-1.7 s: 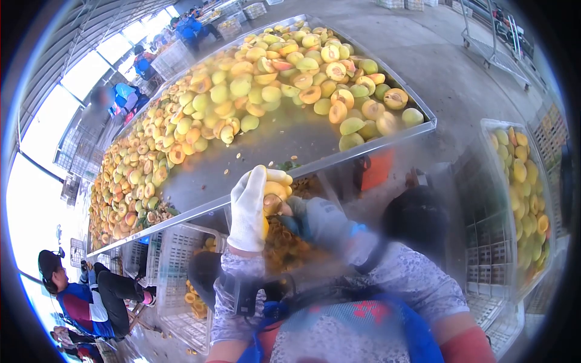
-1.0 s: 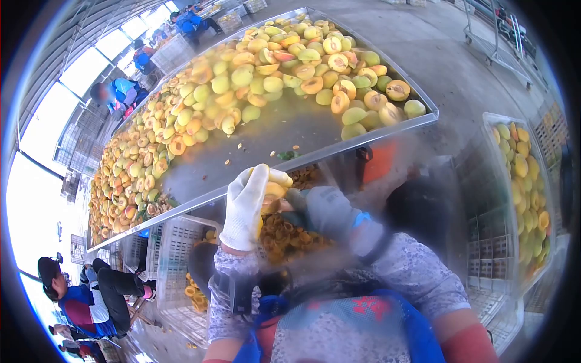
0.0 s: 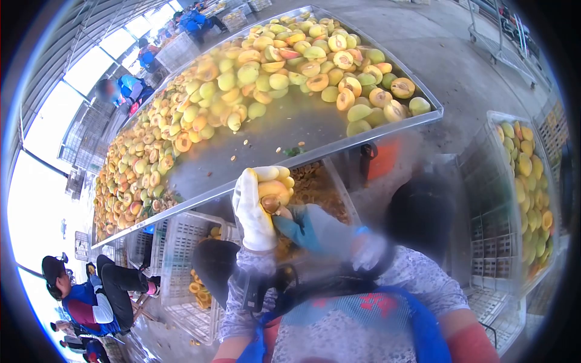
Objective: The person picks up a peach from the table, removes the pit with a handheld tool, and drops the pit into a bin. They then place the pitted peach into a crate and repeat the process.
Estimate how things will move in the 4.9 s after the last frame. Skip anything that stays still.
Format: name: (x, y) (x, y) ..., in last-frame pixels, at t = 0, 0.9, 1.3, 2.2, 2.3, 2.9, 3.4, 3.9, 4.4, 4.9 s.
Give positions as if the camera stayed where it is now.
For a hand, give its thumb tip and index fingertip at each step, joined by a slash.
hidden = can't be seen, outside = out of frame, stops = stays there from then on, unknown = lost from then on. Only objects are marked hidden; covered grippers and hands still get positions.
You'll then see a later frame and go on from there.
metal loop pitting tool: (274, 206) (275, 227) (293, 215) (300, 141) (290, 141) (308, 117) (313, 118) (280, 124) (259, 184) (256, 194)
yellow peach half: (272, 194) (258, 190) hidden hidden hidden hidden hidden hidden hidden hidden
yellow peach half: hidden hidden hidden hidden hidden hidden (252, 123) (248, 168) (250, 186) (247, 190)
left hand: (245, 173)/(273, 172) (233, 165)/(252, 167) (140, 234)/(131, 235) (259, 48)/(246, 49) (265, 55)/(256, 54) (216, 94)/(213, 88) (259, 127)/(251, 111) (259, 161)/(248, 143) (225, 176)/(248, 152) (216, 173)/(229, 150)
right hand: (274, 218)/(276, 227) (275, 235)/(286, 253) (295, 217)/(304, 213) (299, 146)/(302, 143) (293, 145)/(294, 140) (301, 127)/(305, 135) (302, 132)/(306, 139) (274, 144)/(275, 155) (266, 198)/(269, 188) (259, 209)/(265, 197)

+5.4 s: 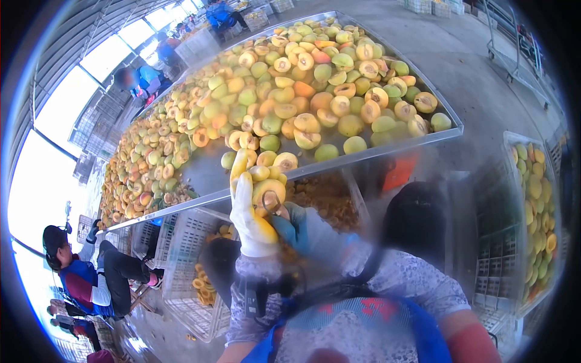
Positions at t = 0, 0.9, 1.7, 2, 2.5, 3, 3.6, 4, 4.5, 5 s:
metal loop pitting tool: (273, 203) (268, 216) (268, 221) (268, 222) (276, 227) (305, 212) (298, 206) (292, 183) stops
yellow peach half: (269, 194) (268, 205) (271, 211) (272, 213) (282, 217) hidden hidden hidden hidden hidden
yellow-green peach half: (267, 160) (267, 160) (267, 160) (267, 160) (267, 160) (267, 160) (271, 155) (265, 162) (282, 171) (284, 179)
left hand: (245, 181)/(246, 158) (252, 182)/(271, 173) (248, 188)/(271, 171) (253, 188)/(282, 180) (266, 188)/(294, 182) (178, 205)/(175, 197) (276, 165)/(274, 144) (248, 151)/(261, 139) (254, 166)/(276, 146) (253, 165)/(280, 154)
right hand: (272, 218)/(267, 211) (267, 232)/(265, 235) (269, 237)/(279, 261) (271, 237)/(282, 264) (277, 234)/(290, 260) (304, 219)/(310, 215) (299, 215)/(307, 211) (292, 194)/(297, 186) (287, 198)/(284, 191) (288, 203)/(290, 198)

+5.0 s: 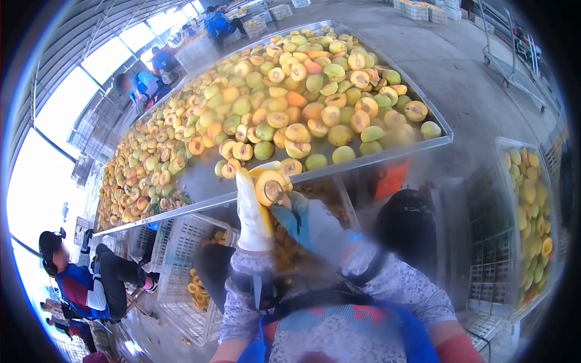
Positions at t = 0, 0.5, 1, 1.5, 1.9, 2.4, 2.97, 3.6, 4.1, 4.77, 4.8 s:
metal loop pitting tool: (277, 193) (299, 172) (284, 195) (273, 204) (268, 215) (264, 223) (288, 236) (297, 211) (296, 184) (275, 194) (276, 194)
yellow-green peach half: (270, 188) (277, 191) (270, 191) (262, 202) (261, 211) (258, 217) (198, 222) hidden hidden hidden hidden
green peach half: (245, 184) (245, 184) (245, 184) (245, 184) (245, 184) (245, 184) (245, 184) (270, 162) (244, 167) (265, 195) (265, 195)
left hand: (242, 174)/(268, 164) (250, 184)/(273, 168) (250, 186)/(266, 168) (241, 186)/(264, 176) (242, 191)/(263, 184) (242, 188)/(261, 176) (182, 202)/(192, 193) (275, 164)/(270, 151) (243, 161)/(247, 149) (247, 176)/(270, 170) (246, 176)/(272, 170)
right hand: (276, 210)/(279, 206) (287, 189)/(288, 186) (281, 209)/(286, 204) (274, 217)/(284, 210) (268, 226)/(272, 225) (263, 233)/(266, 247) (285, 242)/(293, 241) (298, 220)/(306, 216) (292, 196)/(296, 194) (277, 199)/(277, 187) (277, 201)/(276, 188)

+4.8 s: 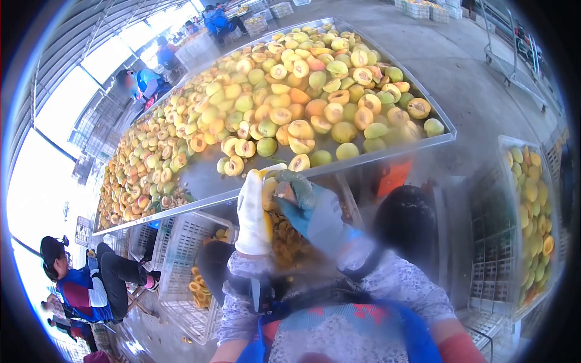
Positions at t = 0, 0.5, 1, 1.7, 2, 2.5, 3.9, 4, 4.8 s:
metal loop pitting tool: (281, 191) (274, 197) (272, 206) (266, 218) (265, 219) (294, 225) (284, 193) (283, 194) (277, 213)
green peach half: (270, 191) (265, 195) (266, 201) (266, 213) (268, 214) hidden hidden hidden hidden
yellow peach half: (299, 163) (299, 163) (299, 163) (299, 163) (299, 163) (299, 163) (278, 188) (278, 190) (278, 205)
left hand: (250, 172)/(275, 166) (242, 178)/(266, 172) (238, 183)/(266, 178) (243, 186)/(272, 194) (247, 185)/(275, 198) (197, 187)/(189, 181) (253, 170)/(275, 160) (245, 171)/(278, 163) (260, 170)/(290, 191)
right hand: (281, 197)/(281, 185) (278, 211)/(286, 201) (271, 221)/(270, 207) (267, 229)/(274, 255) (267, 235)/(276, 259) (295, 229)/(303, 226) (289, 206)/(298, 201) (286, 207)/(295, 202) (278, 221)/(279, 236)

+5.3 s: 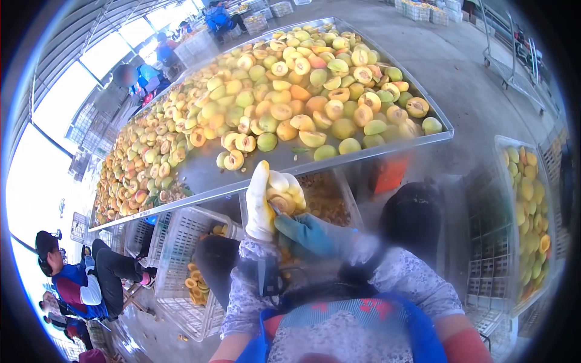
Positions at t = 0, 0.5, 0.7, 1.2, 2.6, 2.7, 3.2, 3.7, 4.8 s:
metal loop pitting tool: (276, 208) (296, 234) (302, 225) (315, 175) (297, 183) (305, 169) (286, 187) (283, 193) (275, 208)
yellow peach half: (312, 139) (312, 139) (312, 139) (293, 148) (287, 184) (288, 183) (279, 186) (278, 188) (279, 200)
left hand: (256, 167)/(279, 186) (164, 194)/(162, 194) (289, 134)/(271, 142) (292, 142)/(288, 126) (268, 166)/(289, 158) (268, 171)/(284, 162) (249, 178)/(266, 161) (250, 166)/(276, 161) (255, 173)/(282, 179)
right hand: (278, 223)/(280, 247) (298, 240)/(305, 236) (305, 234)/(309, 229) (314, 185)/(316, 186) (292, 195)/(287, 200) (300, 181)/(295, 186) (288, 204)/(298, 201) (284, 209)/(290, 205) (277, 220)/(281, 244)

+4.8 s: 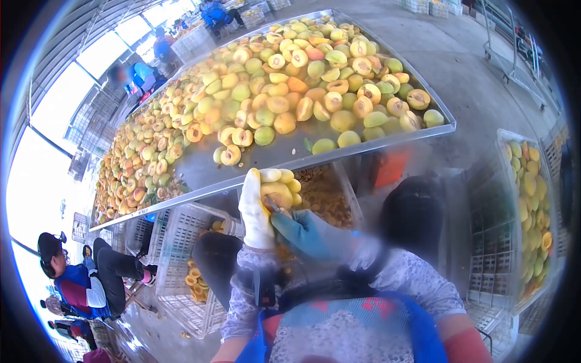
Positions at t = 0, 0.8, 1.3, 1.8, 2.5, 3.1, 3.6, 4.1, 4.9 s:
metal loop pitting tool: (272, 204) (288, 208) (303, 187) (284, 156) (272, 168) (277, 169) (275, 176) (271, 190) (271, 193)
yellow peach half: (276, 196) (175, 213) hidden hidden hidden hidden hidden hidden hidden
yellow peach half: hidden hidden (263, 131) (255, 142) (266, 159) (272, 159) (269, 170) (266, 177) (268, 184)
left hand: (250, 169)/(279, 175) (156, 193)/(168, 191) (275, 131)/(256, 127) (232, 130)/(255, 128) (243, 143)/(266, 139) (244, 149)/(266, 131) (237, 147)/(267, 143) (239, 146)/(270, 148) (246, 153)/(278, 147)
right hand: (275, 217)/(278, 242) (291, 217)/(297, 209) (300, 199)/(308, 194) (283, 164)/(292, 158) (273, 183)/(276, 178) (277, 181)/(273, 184) (275, 190)/(278, 186) (272, 201)/(267, 207) (279, 210)/(288, 236)

